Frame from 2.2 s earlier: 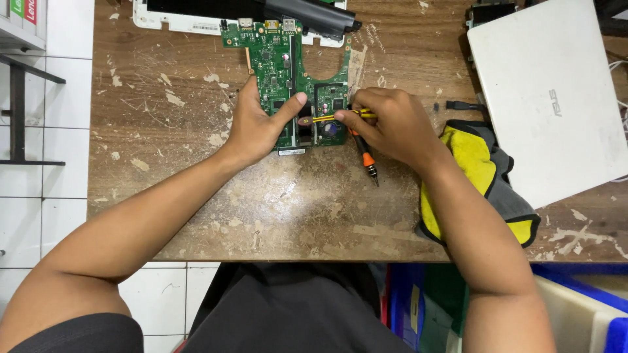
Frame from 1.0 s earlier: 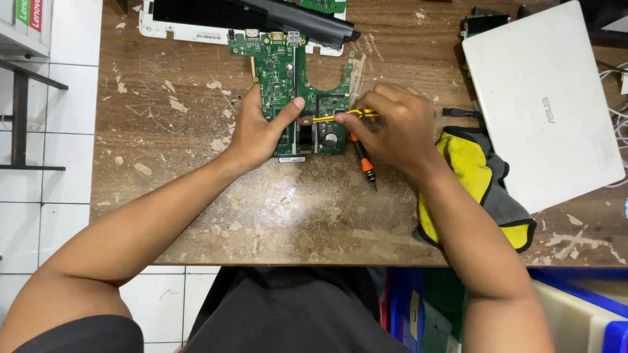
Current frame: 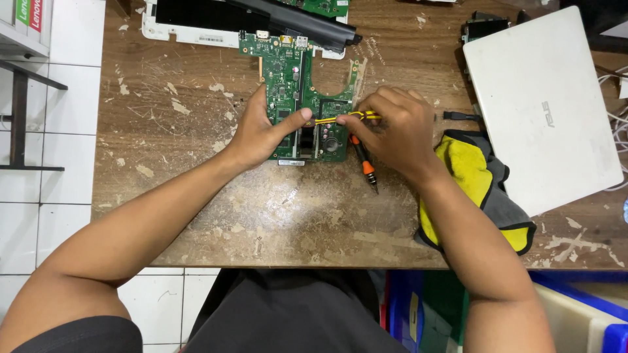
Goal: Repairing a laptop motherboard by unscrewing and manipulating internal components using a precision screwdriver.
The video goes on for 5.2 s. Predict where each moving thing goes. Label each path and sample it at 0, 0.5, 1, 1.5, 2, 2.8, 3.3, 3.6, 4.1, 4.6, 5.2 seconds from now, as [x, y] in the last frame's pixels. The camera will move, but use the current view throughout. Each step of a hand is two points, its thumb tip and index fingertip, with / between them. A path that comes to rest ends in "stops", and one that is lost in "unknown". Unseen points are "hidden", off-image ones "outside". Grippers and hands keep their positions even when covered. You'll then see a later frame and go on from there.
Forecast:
yellow toothbrush: [342, 118] [354, 108] [344, 121] [350, 112] [344, 120] [349, 116] [345, 116] [343, 118] [341, 125] stops
left hand: [291, 102]/[282, 89] [292, 103]/[281, 89] [288, 104]/[274, 87] [293, 103]/[275, 86] [293, 100]/[268, 85] [292, 103]/[279, 89] unknown
right hand: [338, 118]/[360, 118] [354, 106]/[375, 113] [341, 121]/[363, 121] [346, 108]/[361, 120] [338, 121]/[365, 120] [345, 116]/[367, 119] [341, 117]/[366, 116] [341, 120]/[364, 119] [336, 125]/[360, 122] stops

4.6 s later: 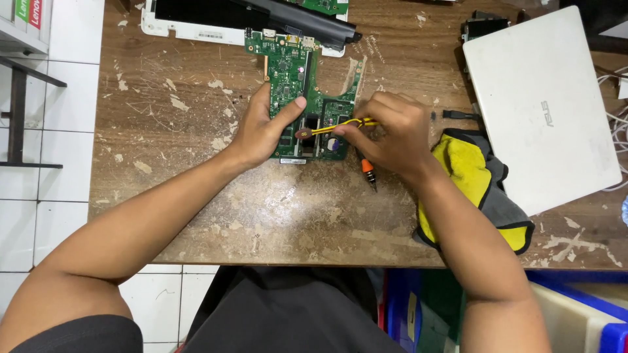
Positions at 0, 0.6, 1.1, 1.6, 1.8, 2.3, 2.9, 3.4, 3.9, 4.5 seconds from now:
yellow toothbrush: [339, 126] [339, 122] [339, 130] [341, 127] [340, 127] [339, 129] [339, 131] [334, 139] [337, 128] [336, 139]
right hand: [334, 125]/[355, 124] [336, 124]/[357, 122] [332, 131]/[356, 130] [333, 126]/[358, 126] [333, 128]/[357, 129] [332, 130]/[358, 130] [331, 129]/[356, 129] [329, 140]/[351, 137] [332, 132]/[357, 128] [331, 141]/[354, 137]

